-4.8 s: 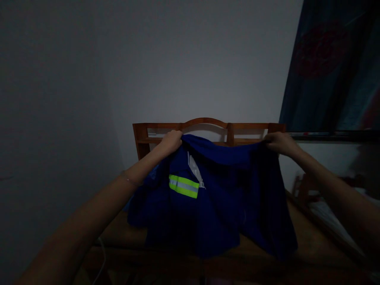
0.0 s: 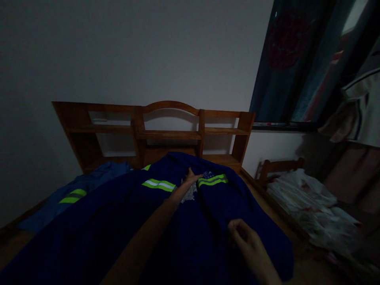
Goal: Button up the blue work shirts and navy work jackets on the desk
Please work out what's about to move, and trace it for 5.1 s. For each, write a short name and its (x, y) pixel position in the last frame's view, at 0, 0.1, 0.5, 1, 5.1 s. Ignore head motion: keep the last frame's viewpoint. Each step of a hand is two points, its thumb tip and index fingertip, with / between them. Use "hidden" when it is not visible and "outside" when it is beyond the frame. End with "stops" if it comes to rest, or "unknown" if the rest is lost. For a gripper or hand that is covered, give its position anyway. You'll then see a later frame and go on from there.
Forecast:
navy work jacket with reflective stripes: (184, 226) (184, 230) (186, 232) (175, 232) (157, 234)
right hand: (231, 226)/(229, 233) (241, 222)/(239, 235) (240, 233)/(239, 246) (193, 247)/(193, 243) (180, 183)/(179, 172)

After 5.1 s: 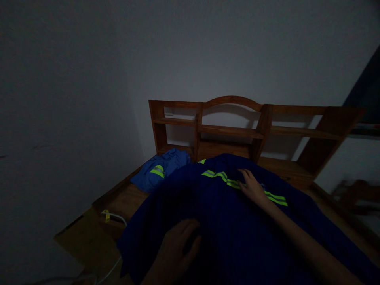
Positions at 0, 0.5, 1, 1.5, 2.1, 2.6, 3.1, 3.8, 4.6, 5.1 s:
navy work jacket with reflective stripes: (226, 223) (232, 214) (237, 219) (234, 209) (232, 213) stops
left hand: (199, 232)/(204, 219) (229, 229)/(235, 214) (233, 185)/(233, 187) (233, 188)/(233, 186) (234, 185)/(233, 184) (236, 186)/(233, 184) (237, 186)/(239, 185) (238, 185)/(239, 187) (237, 191)/(234, 189) unknown

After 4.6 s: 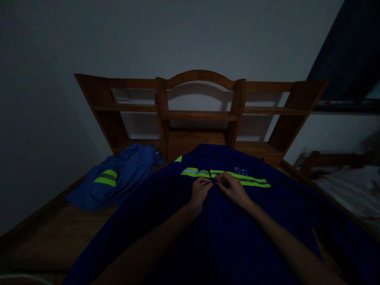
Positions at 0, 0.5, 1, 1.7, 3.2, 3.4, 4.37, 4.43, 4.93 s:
right hand: (220, 183)/(217, 180) (220, 184)/(217, 180) (220, 184)/(217, 180) (219, 182)/(217, 178) (220, 181)/(218, 178) (220, 181)/(218, 178) (219, 183)/(217, 182) (222, 181)/(219, 179) (279, 181)/(282, 180)

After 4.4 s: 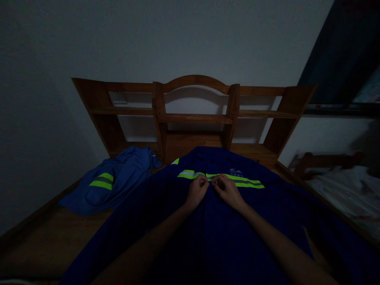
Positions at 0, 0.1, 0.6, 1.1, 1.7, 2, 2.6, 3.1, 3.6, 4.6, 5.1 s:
navy work jacket with reflective stripes: (205, 216) (204, 216) (205, 215) (208, 199) (200, 203) (199, 205) (206, 200) (205, 201) (203, 204) stops
left hand: (208, 182)/(210, 182) (206, 180)/(208, 180) (160, 175)/(158, 175) (150, 151)/(151, 154) (194, 183)/(194, 180) (193, 198)/(192, 193) (207, 179)/(204, 180) (203, 186)/(202, 184) (203, 189)/(204, 185) stops
right hand: (215, 184)/(213, 184) (218, 182)/(215, 180) (274, 182)/(277, 181) (273, 151)/(273, 148) (223, 184)/(215, 178) (213, 196)/(207, 197) (214, 195)/(210, 200) (212, 183)/(207, 178) (209, 185)/(207, 185) stops

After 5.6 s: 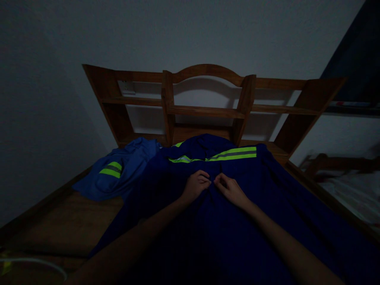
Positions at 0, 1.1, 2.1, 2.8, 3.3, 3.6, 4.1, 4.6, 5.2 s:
navy work jacket with reflective stripes: (210, 202) (210, 202) (211, 202) (210, 202) (211, 202) (211, 202) (210, 207) (212, 210) (216, 196)
left hand: (212, 183)/(210, 178) (214, 185)/(213, 177) (212, 182)/(213, 180) (211, 182)/(214, 178) (210, 181)/(214, 178) (212, 182)/(211, 174) (180, 175)/(172, 158) (158, 173)/(158, 167) (181, 162)/(182, 148)
right hand: (216, 181)/(216, 184) (217, 180)/(217, 186) (217, 182)/(217, 185) (217, 182)/(216, 185) (218, 183)/(216, 185) (220, 181)/(218, 182) (261, 184)/(275, 171) (284, 183)/(283, 173) (263, 167)/(266, 153)

